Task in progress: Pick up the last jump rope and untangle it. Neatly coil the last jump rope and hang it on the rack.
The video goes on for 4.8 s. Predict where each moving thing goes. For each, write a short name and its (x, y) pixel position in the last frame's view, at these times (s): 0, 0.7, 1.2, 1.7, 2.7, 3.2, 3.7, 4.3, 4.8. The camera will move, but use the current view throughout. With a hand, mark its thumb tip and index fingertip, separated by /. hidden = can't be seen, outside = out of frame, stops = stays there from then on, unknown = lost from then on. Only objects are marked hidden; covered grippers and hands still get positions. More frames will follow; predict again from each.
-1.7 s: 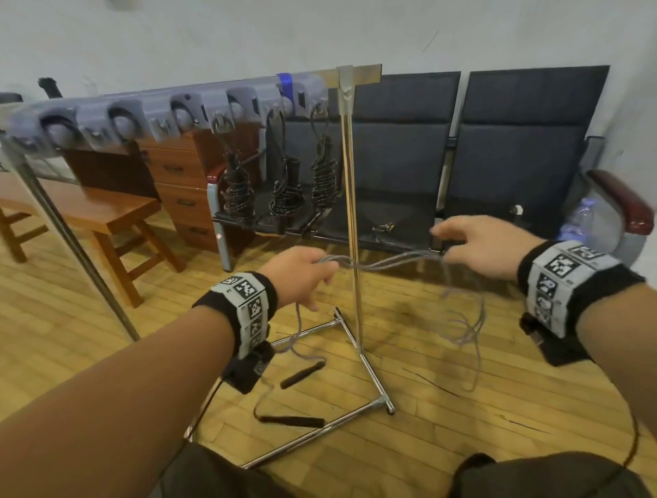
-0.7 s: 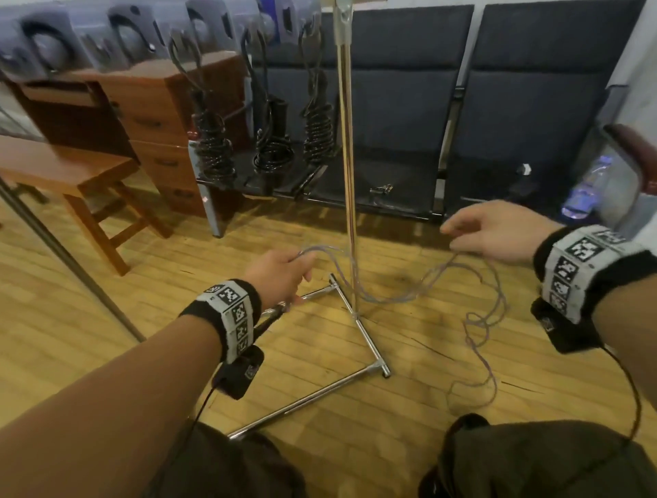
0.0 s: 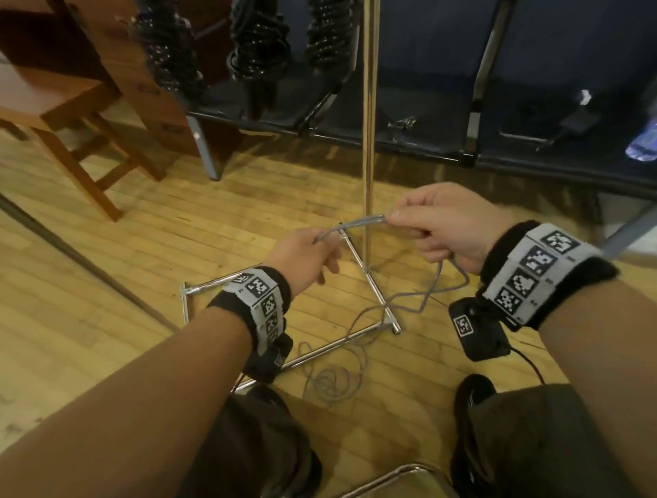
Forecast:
gray jump rope with black handles: (364, 222) (371, 255) (369, 284) (346, 255) (356, 258) (356, 300) (332, 261) (369, 290) (330, 295)
left hand: (339, 233)/(345, 256) (354, 234)/(366, 237) (376, 304)/(374, 296) (358, 271)/(354, 261) (357, 277)/(363, 260) (348, 315)/(356, 304) (329, 277)/(328, 270) (368, 310)/(368, 300) (324, 306)/(322, 303)
right hand: (387, 217)/(384, 229) (379, 238)/(381, 251) (368, 257)/(370, 270) (363, 255)/(366, 272) (368, 246)/(366, 265) (353, 272)/(361, 279) (340, 290)/(351, 303) (356, 260)/(359, 272) (333, 299)/(348, 306)

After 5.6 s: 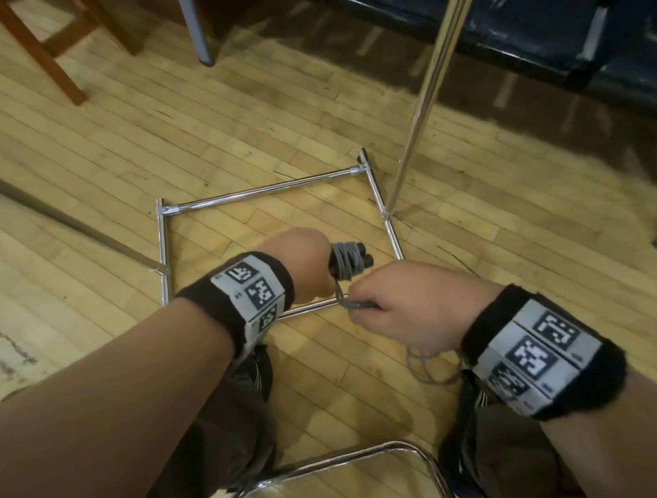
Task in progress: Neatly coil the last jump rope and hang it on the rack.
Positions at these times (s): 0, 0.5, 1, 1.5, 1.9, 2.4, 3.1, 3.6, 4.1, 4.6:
gray jump rope with black handles: (347, 261) (397, 306) (395, 209) (366, 187) (362, 199) (386, 282) (389, 235) (396, 291) (365, 217) (398, 262)
left hand: (331, 278)/(320, 275) (383, 320)/(378, 308) (386, 219)/(370, 221) (382, 193)/(384, 196) (375, 193)/(374, 195) (376, 312)/(369, 298) (425, 209)/(409, 239) (382, 312)/(380, 302) (380, 222)/(378, 216) (425, 240)/(412, 252)
right hand: (349, 307)/(371, 322) (380, 277)/(381, 275) (411, 191)/(398, 205) (406, 206)/(383, 204) (413, 226)/(407, 248) (380, 249)/(385, 256) (400, 254)/(405, 278) (389, 264)/(409, 268) (400, 243)/(391, 259) (409, 258)/(408, 270)

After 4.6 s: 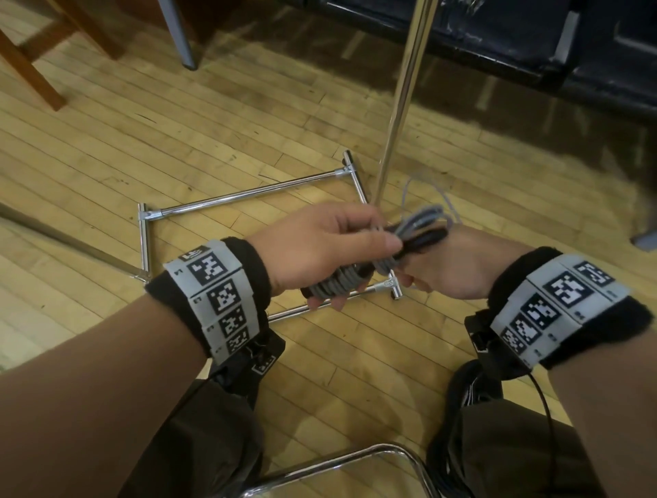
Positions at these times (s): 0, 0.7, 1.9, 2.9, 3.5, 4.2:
gray jump rope with black handles: (372, 263) (346, 208) (363, 278) (344, 232) (330, 248) (364, 274)
left hand: (395, 240)/(384, 253) (352, 217)/(350, 219) (394, 291)/(387, 287) (357, 238)/(347, 245) (361, 217)/(356, 224) (370, 285)/(358, 279)
right hand: (385, 259)/(384, 271) (371, 226)/(373, 244) (382, 278)/(376, 274) (360, 227)/(360, 236) (370, 235)/(373, 262) (371, 250)/(381, 257)

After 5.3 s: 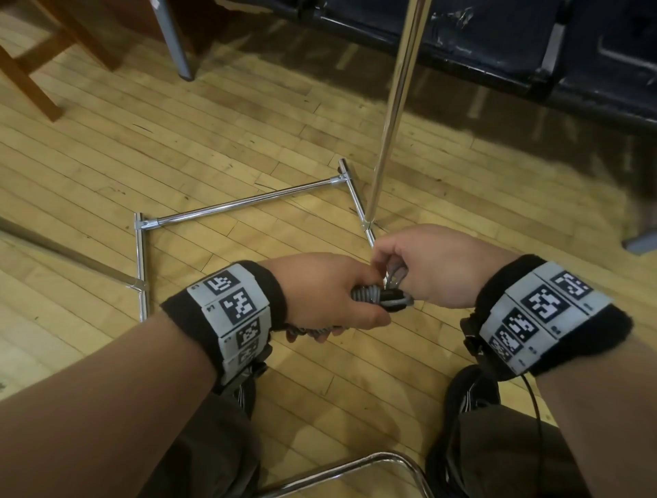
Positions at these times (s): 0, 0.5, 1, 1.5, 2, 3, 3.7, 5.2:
gray jump rope with black handles: (368, 295) (366, 277) (371, 272) (371, 262) (341, 263) (336, 253) (339, 238) (394, 269)
left hand: (390, 319)/(378, 315) (384, 294)/(376, 291) (402, 289)/(389, 296) (389, 279)/(382, 282) (368, 233)/(370, 230) (358, 206)/(363, 211) (357, 194)/(365, 203) (404, 279)/(395, 278)
right hand: (392, 279)/(373, 276) (391, 250)/(375, 231) (390, 220)/(382, 217) (386, 210)/(379, 208) (412, 186)/(387, 184) (373, 217)/(352, 183) (397, 184)/(379, 158) (393, 222)/(380, 216)

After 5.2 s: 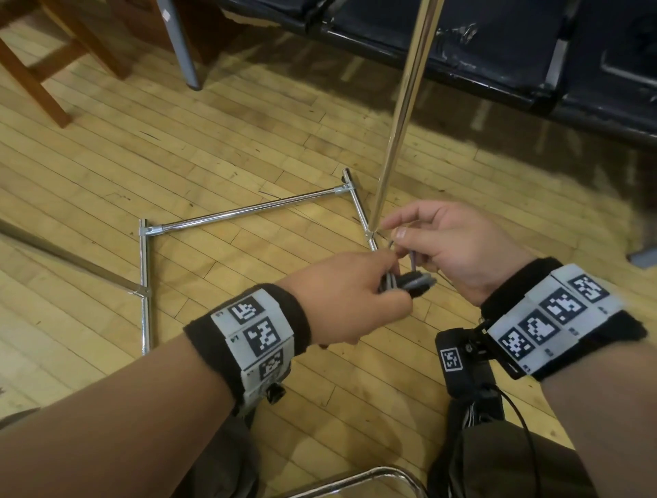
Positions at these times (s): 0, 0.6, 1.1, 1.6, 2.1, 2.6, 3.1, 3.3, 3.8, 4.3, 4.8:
gray jump rope with black handles: (398, 282) (366, 260) (367, 264) (372, 245) (369, 259) (348, 296) (357, 287) (354, 287) (350, 284) (352, 287) (381, 282)
left hand: (409, 293)/(400, 292) (382, 270)/(367, 274) (411, 231)/(400, 224) (393, 241)/(377, 250) (384, 262)/(367, 262) (387, 275)/(373, 264) (388, 272)/(388, 253) (387, 270)/(394, 259) (382, 264)/(383, 253) (390, 265)/(386, 255) (385, 291)/(375, 286)
right hand: (398, 235)/(385, 229) (367, 240)/(351, 239) (393, 196)/(387, 180) (383, 222)/(378, 204) (376, 241)/(383, 248) (387, 257)/(387, 246) (390, 234)/(391, 229) (389, 237)/(382, 234) (380, 235)/(371, 238) (393, 231)/(386, 235) (386, 262)/(407, 282)

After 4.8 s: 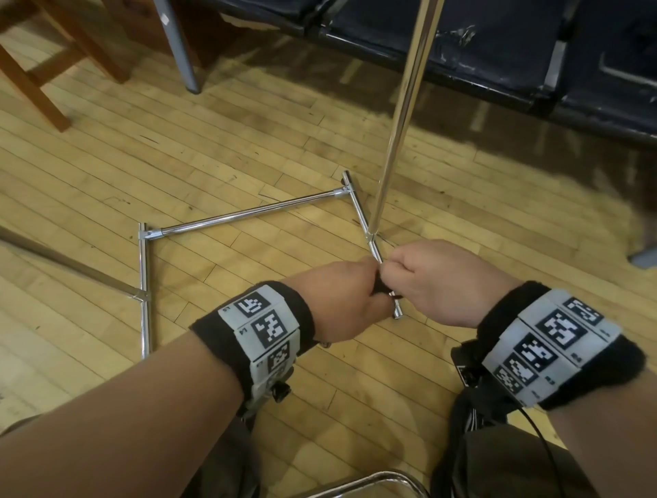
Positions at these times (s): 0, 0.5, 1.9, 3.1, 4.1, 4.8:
gray jump rope with black handles: (382, 286) (393, 295) (373, 276) (353, 289) (352, 280) (355, 274)
left hand: (386, 295)/(376, 290) (406, 318)/(373, 297) (390, 287)/(388, 281) (391, 220)/(385, 262) (393, 219)/(390, 236) (391, 216)/(385, 229)
right hand: (387, 266)/(409, 286) (393, 251)/(416, 273) (397, 253)/(391, 262) (386, 240)/(388, 241) (401, 222)/(387, 216) (402, 219)/(382, 207)

